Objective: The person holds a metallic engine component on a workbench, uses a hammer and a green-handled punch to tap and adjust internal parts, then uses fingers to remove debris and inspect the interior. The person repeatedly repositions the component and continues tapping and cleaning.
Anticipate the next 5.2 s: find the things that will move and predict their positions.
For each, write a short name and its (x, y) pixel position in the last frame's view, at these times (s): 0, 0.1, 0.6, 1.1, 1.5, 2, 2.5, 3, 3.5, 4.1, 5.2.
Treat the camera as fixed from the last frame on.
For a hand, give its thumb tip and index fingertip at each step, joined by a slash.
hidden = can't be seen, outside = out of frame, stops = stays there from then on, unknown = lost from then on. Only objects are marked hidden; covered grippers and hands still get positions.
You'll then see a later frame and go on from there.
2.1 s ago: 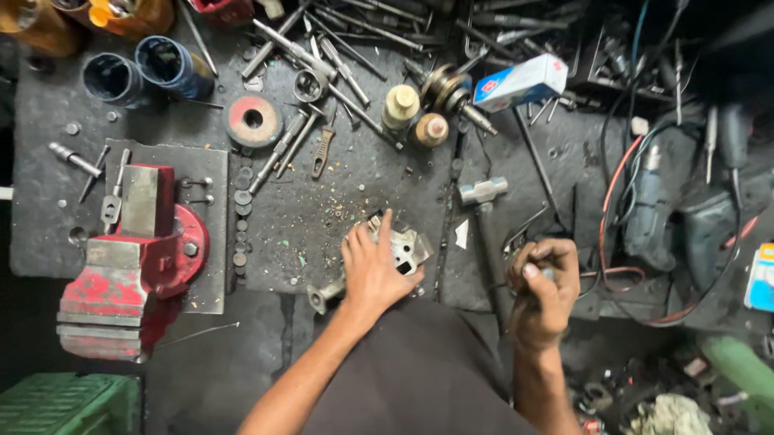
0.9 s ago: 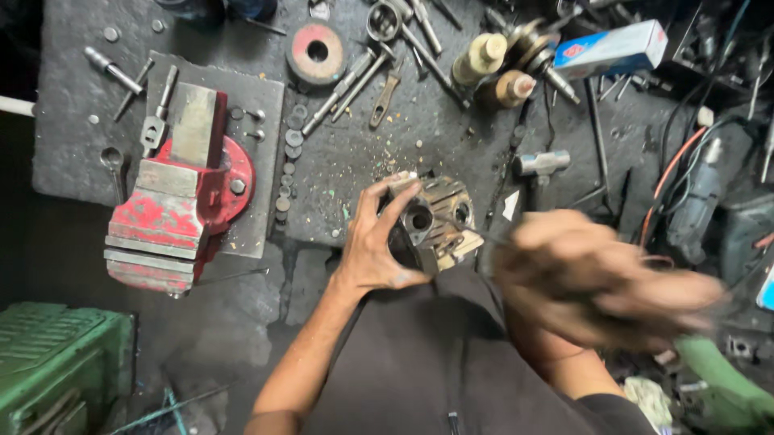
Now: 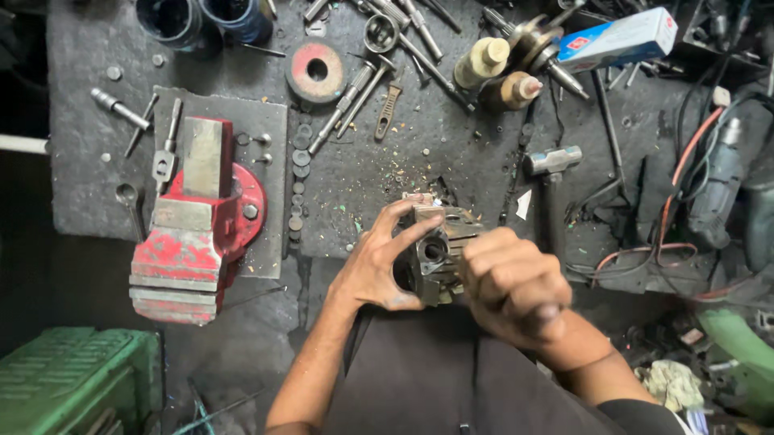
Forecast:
metal engine cylinder head with curved pipe: (440, 249) (443, 247) (427, 256) (427, 259) (430, 259) (426, 254) (423, 263) (416, 263) (418, 265) (416, 263) (391, 257)
green-handled screwdriver: (468, 264) (462, 263) (495, 292) (495, 285) (490, 285) (481, 284) (488, 282) (494, 281) (500, 280) (500, 269) (424, 263)
left hand: (422, 299)/(437, 215) (429, 302)/(436, 212) (437, 282)/(396, 209) (436, 285)/(404, 217) (436, 282)/(404, 219) (436, 280)/(411, 220) (432, 285)/(416, 230) (410, 288)/(389, 234) (416, 286)/(397, 234) (414, 286)/(391, 225) (370, 250)/(353, 224)
right hand: (584, 316)/(534, 309) (548, 325)/(509, 312) (657, 361)/(594, 339) (659, 376)/(620, 349) (647, 392)/(579, 339) (618, 368)/(586, 335) (510, 340)/(495, 309) (563, 318)/(526, 302) (566, 314)/(536, 296) (634, 334)/(572, 299) (518, 306)/(497, 295)

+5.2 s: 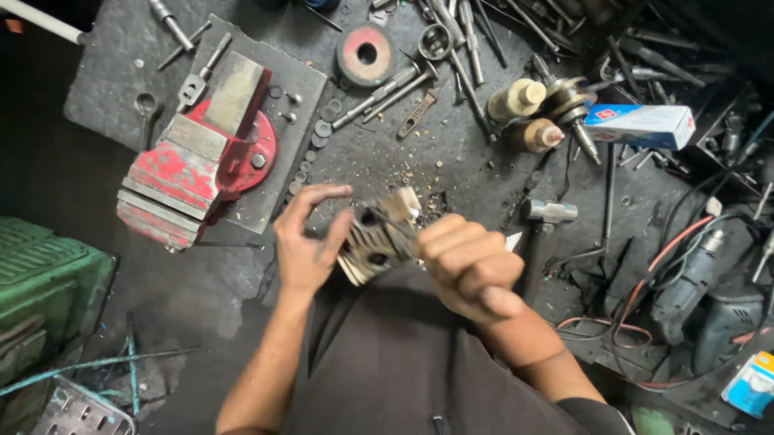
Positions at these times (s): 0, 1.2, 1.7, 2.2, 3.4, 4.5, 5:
green-handled screwdriver: (414, 239) hidden (360, 186) (371, 184) (371, 182) hidden hidden
left hand: (363, 224)/(354, 194) (335, 204)/(333, 176) (374, 262)/(353, 182) (374, 260)/(358, 189) (374, 263)/(363, 198) (378, 271)/(360, 195) (379, 271)/(367, 199)
right hand: (493, 299)/(474, 293) (459, 246)/(451, 250) (382, 197)/(396, 217) (407, 195)/(422, 212) (396, 186)/(415, 214) (430, 137)/(437, 171) (378, 151)/(396, 185)

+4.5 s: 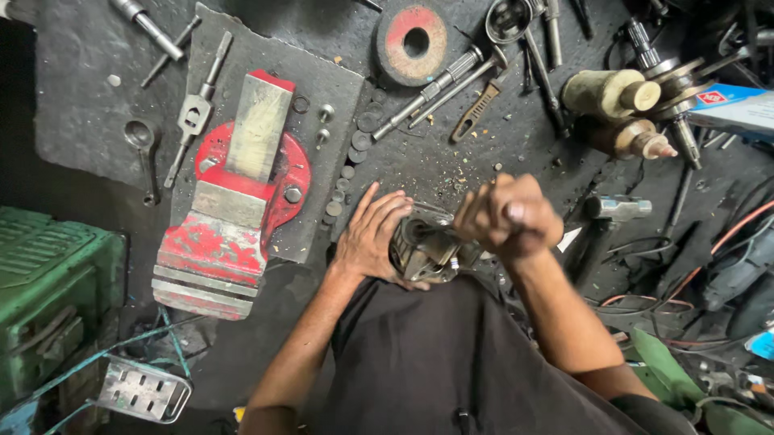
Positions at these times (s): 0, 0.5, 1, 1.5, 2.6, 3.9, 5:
metal engine cylinder head with curved pipe: (427, 247) (425, 252) (434, 256) (444, 256) stops
left hand: (427, 289)/(407, 208) (429, 292)/(417, 215) (426, 272)/(420, 222) (427, 264)/(422, 221) (431, 272)/(423, 219) (438, 281)/(428, 215) (435, 266)/(423, 206)
right hand: (526, 186)/(523, 217) (471, 225)/(482, 251) (522, 237)/(514, 263) (556, 174)/(534, 210) (537, 254)/(518, 277) (560, 279)/(535, 298) (511, 284)/(520, 304)

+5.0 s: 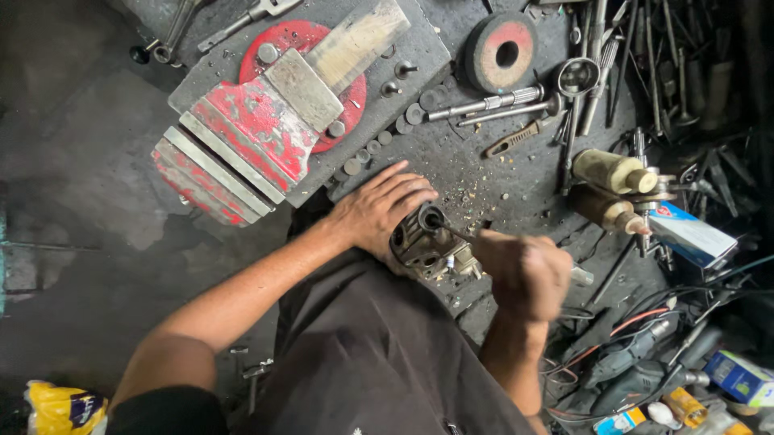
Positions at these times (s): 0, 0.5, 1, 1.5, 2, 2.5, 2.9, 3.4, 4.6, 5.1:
metal engine cylinder head with curved pipe: (432, 244) (437, 238) (484, 270) (504, 291) (500, 285) (495, 289) (499, 289) (496, 285) (498, 297) (491, 292)
green-handled screwdriver: (469, 239) (519, 264) (572, 363) (567, 339) (611, 361) (602, 377) (487, 321) (611, 380) (525, 366) (593, 368)
left hand: (414, 256)/(433, 190) (416, 274)/(439, 185) (470, 308)/(504, 221) (485, 329)/(521, 242) (486, 325)/(509, 251) (484, 328)/(504, 254) (480, 327)/(504, 251) (479, 325)/(503, 251) (483, 328)/(512, 268) (476, 323)/(506, 261)
right hand: (535, 259)/(522, 287) (604, 303)/(574, 315) outside/(619, 428) outside outside (622, 363)/(616, 355) (569, 283)/(560, 280) (629, 394)/(606, 378) (581, 314)/(554, 311) (657, 424)/(612, 398)

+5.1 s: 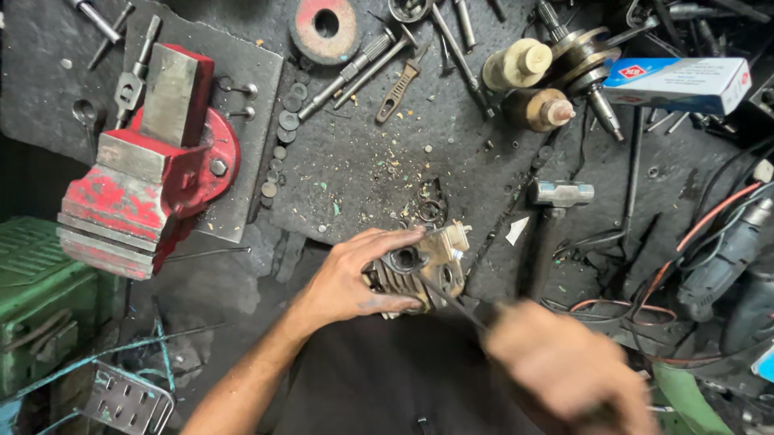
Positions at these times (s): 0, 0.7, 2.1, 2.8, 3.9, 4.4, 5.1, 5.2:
metal engine cylinder head with curved pipe: (417, 269) (421, 267) (427, 275) (440, 277) (476, 279) (483, 287) (479, 295) (469, 288)
green-handled screwdriver: (481, 326) (497, 334) (434, 291) (503, 328) hidden (525, 387) (606, 410) (611, 402)
left hand: (415, 307)/(419, 231) (419, 312)/(410, 210) (438, 310)/(410, 212) (449, 313)/(433, 219) (481, 328)/(478, 215) (489, 333)/(481, 220) (467, 336)/(500, 236) (463, 331)/(486, 228)
right hand: (559, 384)/(537, 360) (560, 404)/(540, 375) (568, 405)/(541, 377) outside/(600, 408) (498, 345)/(521, 353) (503, 361)/(508, 372) outside outside

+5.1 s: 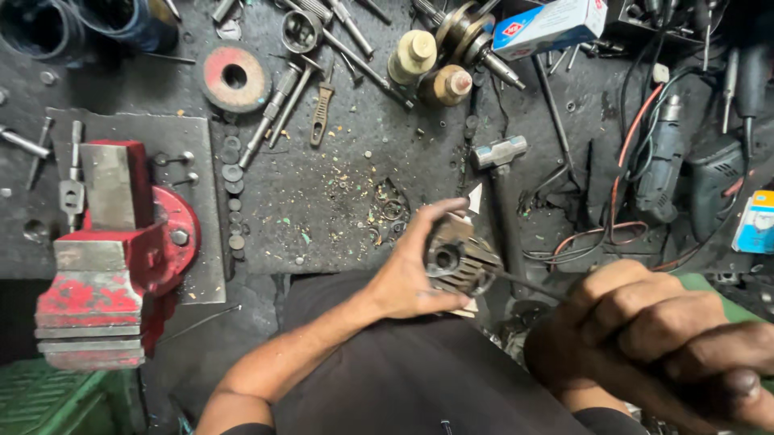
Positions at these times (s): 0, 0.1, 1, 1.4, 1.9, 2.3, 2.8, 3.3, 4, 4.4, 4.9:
metal engine cylinder head with curved pipe: (460, 261) (446, 257) (376, 229) (361, 224) (331, 225) (332, 224) (340, 226) (349, 225) (353, 233) (349, 224) (347, 220)
green-handled screwdriver: (562, 298) (576, 296) (548, 288) (548, 297) (465, 157) (372, 88) stops
brown-handled utility knife: (323, 110) (323, 110) (323, 110) (323, 110) (323, 110) (323, 110) (342, 79) (439, 165) (401, 254) (408, 256) (406, 245)
left hand: (464, 302)/(458, 202) (455, 297)/(440, 199) (395, 171)/(378, 149) (342, 176)/(312, 163) (351, 245)/(286, 208) (355, 245)/(286, 209) (367, 237)/(278, 204) (363, 259)/(303, 185) (395, 249)/(341, 209) (389, 241)/(343, 206) (387, 235)/(359, 208)
right hand: (765, 412)/(684, 365) outside/(699, 354) (689, 272)/(646, 269) (665, 263)/(627, 265) (525, 118)/(510, 125) (438, 170)/(425, 159) (330, 117)/(330, 92) (443, 154)/(463, 133) (400, 247)/(392, 228) (394, 249)/(390, 230) (393, 243)/(395, 226)

